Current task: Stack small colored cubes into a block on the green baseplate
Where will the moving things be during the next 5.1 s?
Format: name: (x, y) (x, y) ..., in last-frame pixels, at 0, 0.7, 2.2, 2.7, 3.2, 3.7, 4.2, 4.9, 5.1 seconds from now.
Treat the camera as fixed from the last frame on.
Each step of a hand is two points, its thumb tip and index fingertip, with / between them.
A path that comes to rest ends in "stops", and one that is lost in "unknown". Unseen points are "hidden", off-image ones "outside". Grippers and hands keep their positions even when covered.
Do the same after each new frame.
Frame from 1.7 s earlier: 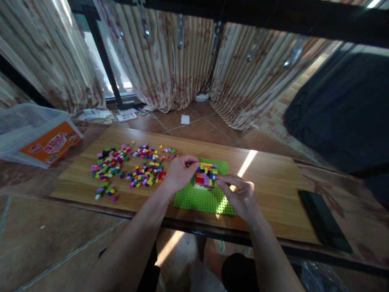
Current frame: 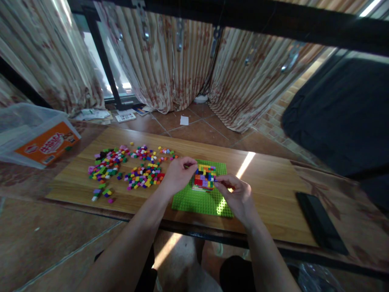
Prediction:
left hand: (196, 167)/(199, 166) (196, 167)/(199, 166) (196, 167)/(198, 166) (196, 167)/(199, 166) (196, 166)/(199, 166) (196, 167)/(199, 166) (196, 168)/(198, 166) (199, 169)/(200, 167) (204, 174)/(207, 171)
right hand: (216, 184)/(215, 182) (216, 182)/(215, 181) (218, 182)/(217, 179) (214, 181)/(215, 180) (220, 176)/(217, 180) (215, 177)/(216, 178) (220, 173)/(216, 181) (212, 176)/(216, 175) (220, 174)/(224, 175)

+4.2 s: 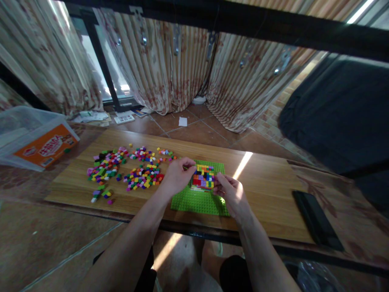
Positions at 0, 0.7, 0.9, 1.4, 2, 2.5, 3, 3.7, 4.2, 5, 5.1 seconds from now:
left hand: (195, 168)/(196, 167) (198, 170)/(199, 167) (203, 175)/(206, 171) (148, 165)/(148, 166) (151, 168)/(150, 167) (152, 168)/(151, 166) (146, 170)/(152, 167) (151, 166)/(151, 166) (215, 188)/(211, 178) (212, 186)/(218, 181) (213, 184)/(219, 182)
right hand: (218, 173)/(215, 181) (211, 176)/(215, 176) (219, 175)/(222, 175) (226, 171)/(228, 172) (226, 173)/(227, 172) (227, 173)/(224, 171) (231, 174)/(225, 171) (233, 173)/(227, 172) (233, 173)/(226, 170) (227, 172)/(222, 170) (227, 172)/(222, 171)

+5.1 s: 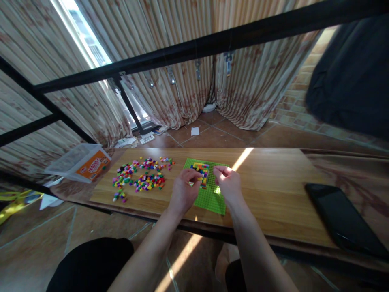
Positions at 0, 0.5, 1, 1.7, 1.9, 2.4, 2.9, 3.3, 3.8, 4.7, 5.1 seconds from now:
left hand: (199, 181)/(204, 179) (206, 178)/(210, 179) (202, 179)/(208, 173) (200, 176)/(204, 170) (201, 174)/(204, 170) (201, 174)/(205, 171) (202, 173)/(205, 173) (203, 173)/(206, 175) (186, 172)/(190, 170) (159, 173)/(160, 172) (165, 174)/(167, 171)
right hand: (214, 169)/(212, 169) (212, 169)/(210, 170) (206, 170)/(208, 170) (204, 173)/(208, 171) (205, 173)/(208, 171) (205, 173)/(207, 172) (204, 172)/(207, 172) (204, 173)/(209, 171) (213, 168)/(214, 171) (212, 175)/(212, 175) (212, 173)/(212, 172)

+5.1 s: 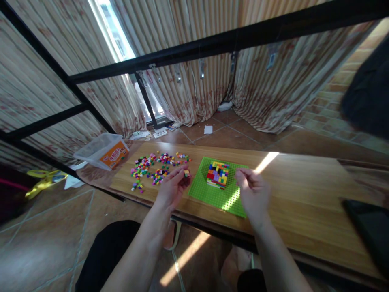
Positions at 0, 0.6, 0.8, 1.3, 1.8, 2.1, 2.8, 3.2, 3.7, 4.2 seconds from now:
small yellow cube: (187, 173) (209, 185) (208, 191) (185, 194) (166, 198) (185, 193) (224, 179) (225, 178) (223, 178) (222, 176)
small dark green cube: (187, 175) (209, 185) (208, 188) (193, 196) (179, 182) stops
left hand: (186, 170)/(187, 166) (210, 185)/(208, 185) (208, 188)/(206, 188) (177, 187)/(176, 186) (172, 200)/(169, 196) (189, 196)/(188, 190) (228, 183)/(227, 180) (226, 181)/(225, 180) (222, 182)/(223, 179) (220, 176)/(223, 178)
right hand: (236, 174)/(234, 173) (211, 190)/(206, 187) (212, 192)/(207, 192) (194, 196)/(193, 200) (181, 183)/(181, 182) (202, 177)/(198, 176) (246, 174)/(243, 173) (230, 175)/(231, 175) (224, 176)/(227, 175) (223, 173)/(226, 175)

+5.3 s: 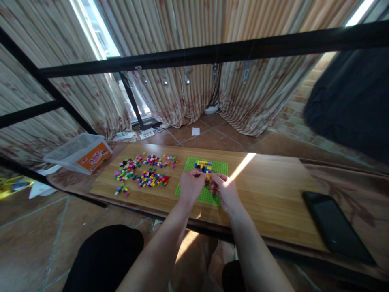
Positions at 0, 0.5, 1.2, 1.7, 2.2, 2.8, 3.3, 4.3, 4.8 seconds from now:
multicolored block of stacked cubes: (203, 170) (203, 170) (203, 170) (203, 170) (201, 173) (206, 180) (207, 181) (204, 180) (203, 180)
left hand: (204, 175)/(207, 177) (205, 174)/(206, 176) (202, 173)/(205, 178) (188, 185)/(189, 170) (199, 186)/(198, 173) (158, 176)/(162, 172) (138, 180)/(144, 176) (151, 179)/(156, 178) (157, 181)/(162, 178)
right hand: (210, 173)/(211, 178) (209, 173)/(210, 177) (209, 173)/(211, 177) (216, 178)/(216, 167) (204, 184)/(212, 163) (204, 187)/(218, 169) (205, 188)/(217, 169) (201, 187)/(213, 169) (201, 186)/(212, 169)

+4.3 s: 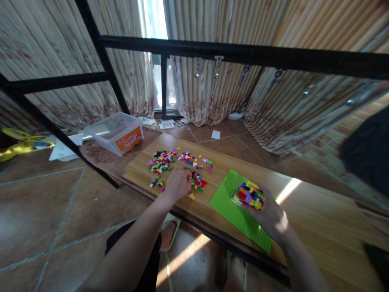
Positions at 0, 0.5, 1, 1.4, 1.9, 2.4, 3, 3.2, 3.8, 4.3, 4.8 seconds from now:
multicolored block of stacked cubes: (249, 195) (249, 196) (249, 196) (249, 196) (249, 196) (250, 196) (255, 190) stops
small light green cube: hidden hidden hidden hidden hidden hidden (236, 191) (236, 192) (233, 197) (232, 198) (255, 192)
left hand: (188, 178)/(191, 178) (194, 182)/(198, 180) (190, 176)/(193, 177) (194, 182)/(198, 180) (192, 181)/(195, 179) (194, 179)/(197, 178) (234, 190)/(231, 188) (238, 190)/(234, 192) (236, 193)/(229, 202) (233, 193)/(227, 202) (204, 182)/(201, 184)
right hand: (244, 202)/(257, 186) (244, 201)/(256, 185) (244, 203)/(256, 185) (244, 203)/(257, 185) (244, 203)/(257, 185) (243, 203)/(258, 184) (233, 194)/(234, 184) (234, 194)/(232, 187) (229, 198)/(228, 196) (230, 201)/(227, 198) (256, 192)/(256, 184)

